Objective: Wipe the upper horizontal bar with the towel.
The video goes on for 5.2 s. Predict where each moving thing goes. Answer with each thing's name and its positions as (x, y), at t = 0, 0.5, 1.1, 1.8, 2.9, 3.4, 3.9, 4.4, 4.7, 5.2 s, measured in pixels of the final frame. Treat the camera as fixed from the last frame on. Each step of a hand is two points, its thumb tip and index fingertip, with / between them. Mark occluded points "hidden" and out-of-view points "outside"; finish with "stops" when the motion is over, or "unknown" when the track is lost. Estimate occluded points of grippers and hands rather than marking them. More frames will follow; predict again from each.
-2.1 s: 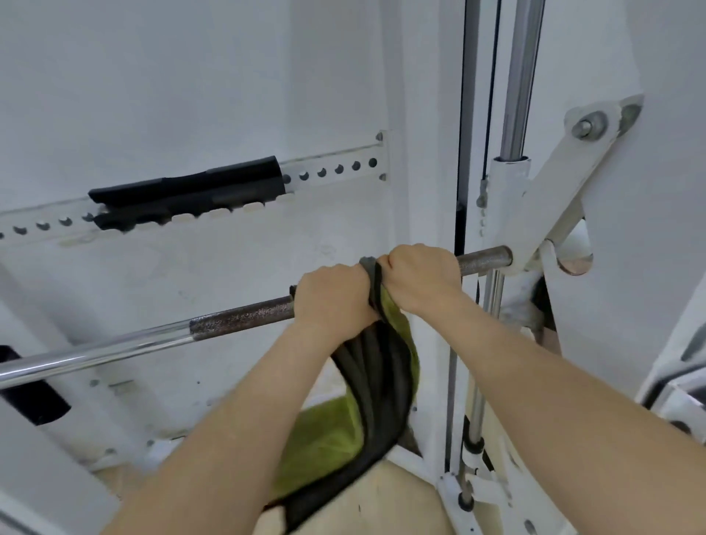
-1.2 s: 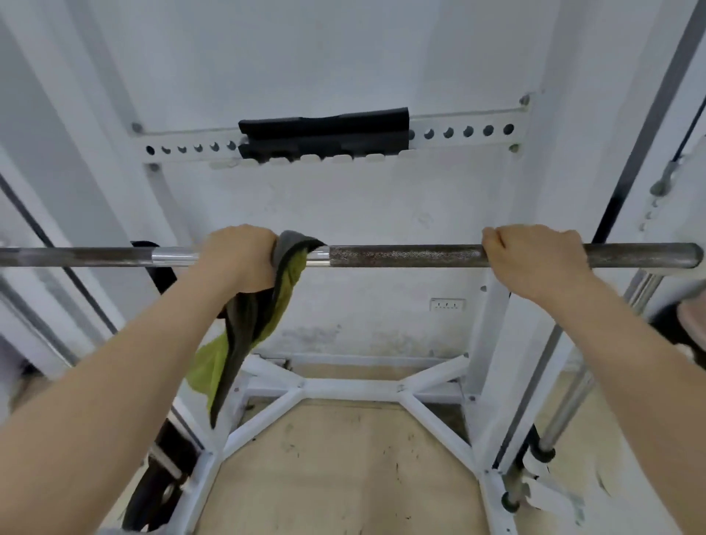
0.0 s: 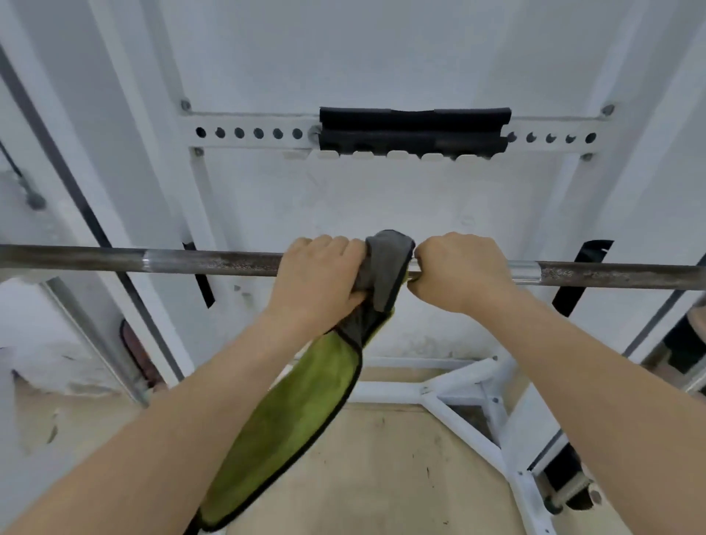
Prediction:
green and gray towel: (325, 364) (343, 305) (277, 320) (142, 310) (108, 335) (163, 299) (143, 331) (146, 339) (253, 306) (262, 345)
left hand: (357, 289)/(344, 269) (307, 228)/(309, 209) (260, 270)/(234, 263) (122, 268)/(95, 263) (151, 281)/(150, 257) (126, 215)/(131, 244) (57, 225)/(64, 265) (59, 222)/(48, 266) (49, 227)/(51, 265) (196, 293)/(224, 237)
right hand: (417, 272)/(429, 273) (417, 277)/(426, 275) (413, 269)/(426, 271) (267, 274)/(284, 270) (132, 263)/(113, 256) (188, 191)/(214, 165) (131, 297)/(111, 226) (142, 278)/(162, 266) (232, 269)/(245, 265) (314, 291)/(307, 249)

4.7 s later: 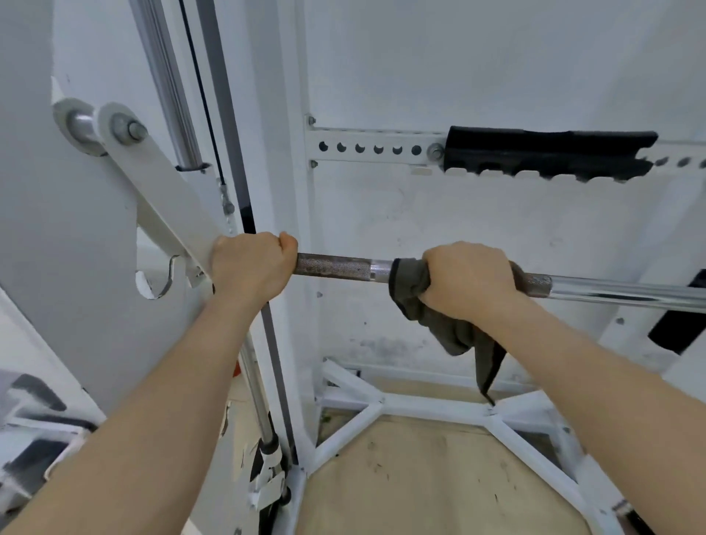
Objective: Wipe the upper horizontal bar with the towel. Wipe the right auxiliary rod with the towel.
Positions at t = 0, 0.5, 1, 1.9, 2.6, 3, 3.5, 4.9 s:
green and gray towel: (450, 320) (461, 359) (537, 389) outside outside outside outside hidden
left hand: (271, 233)/(266, 268) (416, 304)/(446, 251) (535, 310)/(546, 258) outside outside outside outside unknown
right hand: (428, 282)/(441, 278) (517, 309)/(515, 268) (538, 301)/(544, 281) outside outside outside outside unknown

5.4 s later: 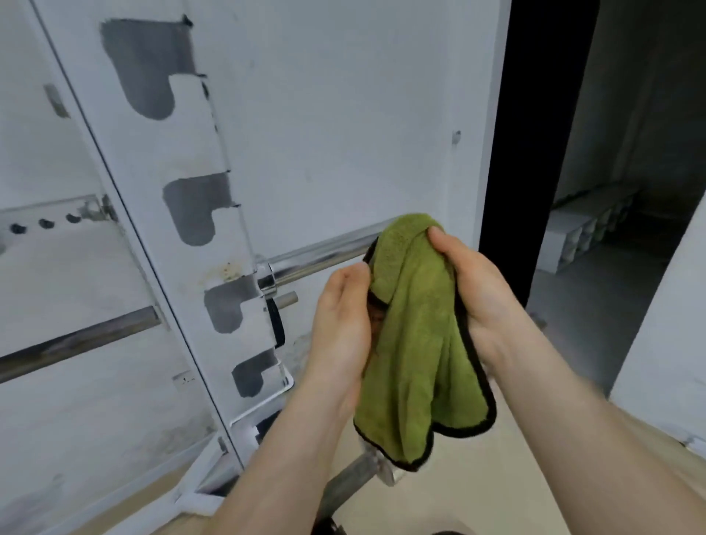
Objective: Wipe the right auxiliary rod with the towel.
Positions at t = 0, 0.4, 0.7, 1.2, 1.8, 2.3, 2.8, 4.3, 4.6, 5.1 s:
green and gray towel: (419, 336) (337, 269) (302, 278) (306, 277) (356, 276) (344, 283) (372, 247) (338, 280) (322, 299) (355, 255)
left hand: (366, 268)/(385, 274) (308, 290)/(279, 251) (277, 265)/(261, 249) (298, 303)/(253, 257) (291, 308)/(258, 257) (287, 289)/(257, 242) (350, 239)/(352, 219) (297, 265)/(271, 237) (289, 273)/(261, 243) (294, 274)/(268, 232)
right hand: (418, 235)/(400, 249) (324, 200)/(324, 228) (256, 247)/(230, 220) (306, 280)/(271, 233) (332, 263)/(314, 219) (307, 257)/(297, 239) (352, 181)/(349, 188) (302, 255)/(278, 229) (288, 277)/(278, 260) (299, 271)/(293, 256)

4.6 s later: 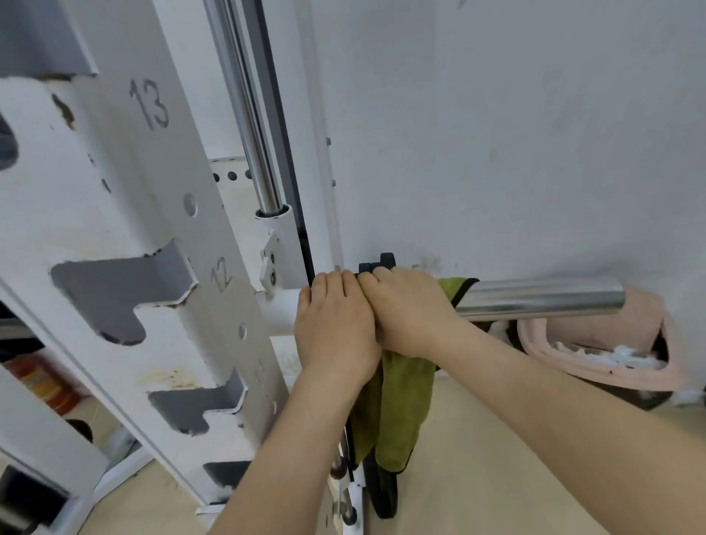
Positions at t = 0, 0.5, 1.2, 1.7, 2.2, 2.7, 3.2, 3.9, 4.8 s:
green and gray towel: (403, 364) (477, 319) (486, 362) (568, 332) (548, 338) (481, 354) (472, 329) (464, 351) (376, 346)
left hand: (367, 318)/(349, 266) (376, 319)/(361, 254) (426, 328)/(421, 254) (448, 286)/(436, 295) (439, 323)/(431, 287) (398, 337)/(395, 270) (387, 318)/(384, 284) (442, 336)/(438, 272) (437, 281)/(433, 309)
right hand: (370, 318)/(366, 291) (387, 315)/(388, 291) (474, 324)/(478, 287) (581, 268)/(553, 273) (459, 273)/(480, 298) (438, 249)/(446, 263) (420, 278)/(425, 289) (524, 259)/(505, 241) (588, 274)/(569, 278)

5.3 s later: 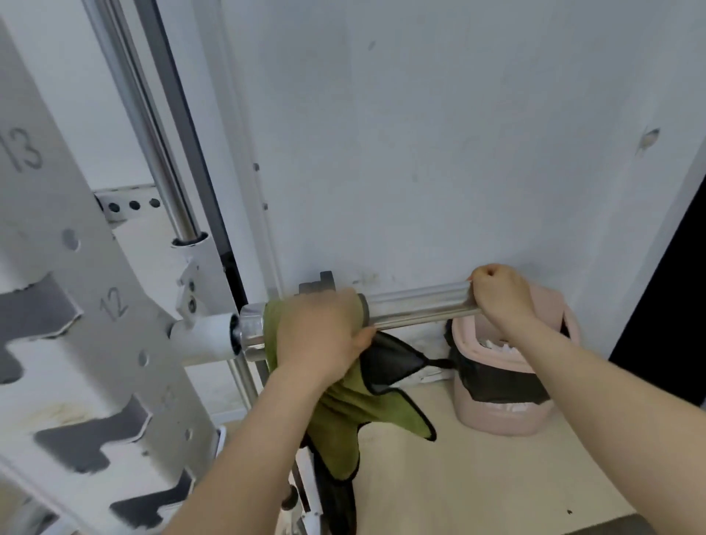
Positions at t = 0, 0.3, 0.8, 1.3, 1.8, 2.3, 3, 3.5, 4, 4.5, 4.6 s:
green and gray towel: (342, 381) (289, 352) (348, 378) (339, 352) (314, 329) (293, 346) (302, 354) (294, 357) (286, 362) (298, 343) (299, 337)
left hand: (373, 325)/(353, 284) (333, 348)/(338, 291) (381, 326)/(368, 300) (315, 262)/(321, 291) (250, 341)/(252, 331) (254, 313)/(272, 311) (254, 346)/(273, 338) (257, 327)/(274, 326) (268, 351)/(284, 343) (270, 423)/(233, 345) (260, 391)/(217, 323)
right hand: (484, 277)/(473, 290) (388, 291)/(397, 308) (377, 283)/(388, 304) (369, 243)/(364, 259) (302, 212)/(301, 244) (230, 301)/(243, 315) (250, 280)/(271, 309) (249, 285)/(269, 317) (276, 380)/(284, 393) (239, 360)/(241, 298) (233, 331)/(240, 311)

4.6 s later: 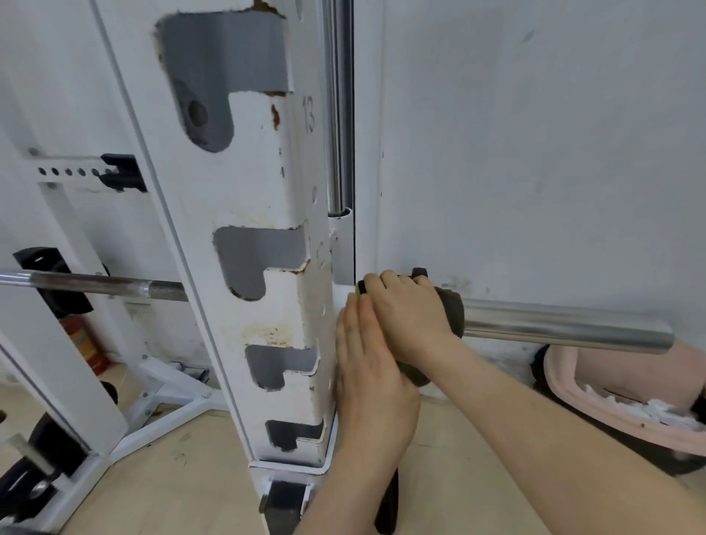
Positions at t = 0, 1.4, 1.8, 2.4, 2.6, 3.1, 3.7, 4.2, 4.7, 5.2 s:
green and gray towel: (419, 325) (546, 332) (511, 373) (526, 350) (551, 378) (439, 334) (579, 388) (462, 355) (409, 430) (428, 357)
left hand: (383, 365)/(357, 293) (413, 395)/(427, 325) (398, 340)/(398, 280) (406, 354)/(399, 283) (417, 339)/(414, 277) (403, 376)/(388, 305) (417, 354)/(429, 285) (427, 351)/(432, 288) (398, 344)/(395, 277) (401, 355)/(390, 296)
right hand: (360, 304)/(368, 287) (546, 244)/(529, 238) (519, 296)/(523, 314) (474, 282)/(487, 303) (501, 280)/(511, 296) (377, 274)/(377, 290) (603, 304)/(603, 308) (561, 338)/(512, 329) (435, 326)/(403, 324) (425, 261)/(411, 279)

